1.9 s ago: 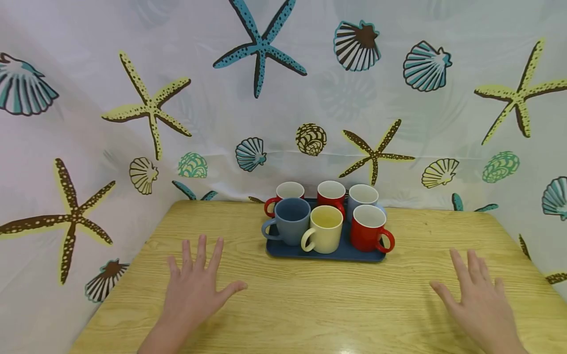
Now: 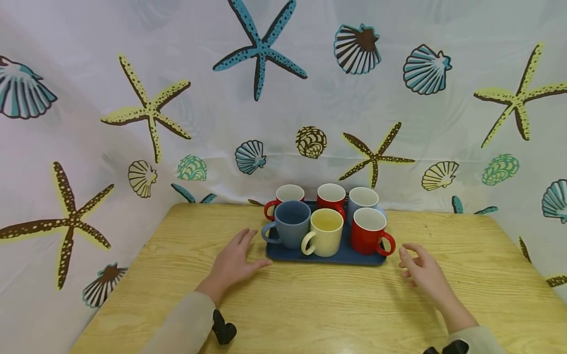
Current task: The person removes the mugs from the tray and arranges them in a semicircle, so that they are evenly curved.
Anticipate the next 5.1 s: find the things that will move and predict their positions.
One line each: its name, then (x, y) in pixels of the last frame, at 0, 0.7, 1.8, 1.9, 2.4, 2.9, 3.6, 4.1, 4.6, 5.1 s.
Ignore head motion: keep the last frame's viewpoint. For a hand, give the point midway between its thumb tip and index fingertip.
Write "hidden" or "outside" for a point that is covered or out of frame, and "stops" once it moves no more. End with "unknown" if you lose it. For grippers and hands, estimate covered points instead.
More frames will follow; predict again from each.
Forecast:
red mug with white interior: (369, 231) (369, 231) (369, 231) (369, 231) (369, 231) (368, 231) (371, 233) (375, 234) (378, 242) (384, 255)
right hand: (373, 238) (369, 235) (364, 233) (364, 232) (360, 231) (360, 233) (364, 237) (369, 240) (375, 248) (382, 262)

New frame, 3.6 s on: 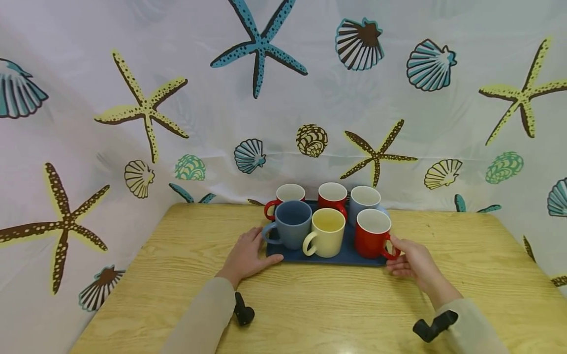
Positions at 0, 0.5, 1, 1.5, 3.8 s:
red mug with white interior: (373, 233) (377, 234) (381, 242) (387, 256) hidden
right hand: (366, 237) (372, 240) (378, 249) (385, 263) unknown

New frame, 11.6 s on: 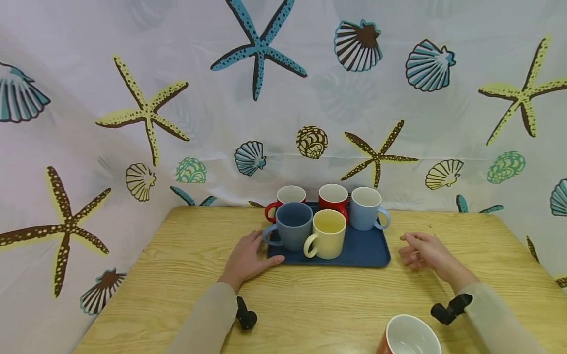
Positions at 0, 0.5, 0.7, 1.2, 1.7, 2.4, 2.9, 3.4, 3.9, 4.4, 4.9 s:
light blue mug with white interior: (365, 209) (365, 209) (365, 209) (365, 209) (365, 209) (366, 209) (365, 211) (366, 215) (367, 220) (375, 224) (381, 228)
right hand: (376, 229) (373, 224) (370, 221) (366, 213) (360, 212) (357, 213) (359, 211) (361, 213) (363, 218) (371, 223) (377, 228)

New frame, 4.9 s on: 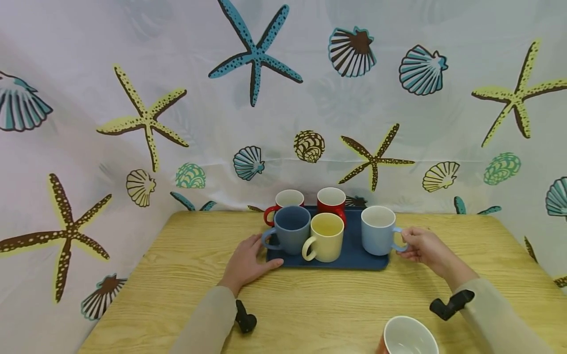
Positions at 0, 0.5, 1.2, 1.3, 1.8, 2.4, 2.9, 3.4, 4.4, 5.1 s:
light blue mug with white interior: (378, 230) (382, 232) (382, 240) (381, 242) (379, 254) (376, 271) (372, 280) (370, 292) (371, 306) (375, 308)
right hand: (375, 230) (379, 233) (382, 242) (382, 243) (383, 252) (381, 265) (379, 275) (377, 285) (378, 298) (382, 298)

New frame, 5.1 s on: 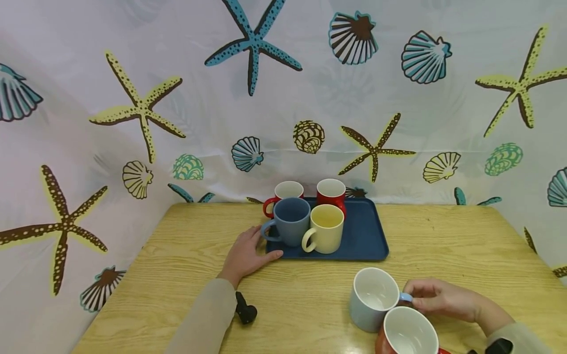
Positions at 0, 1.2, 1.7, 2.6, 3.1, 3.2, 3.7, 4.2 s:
right hand: (381, 290) (372, 271) (370, 264) (361, 242) (354, 229) (353, 228) (349, 218) (343, 209)

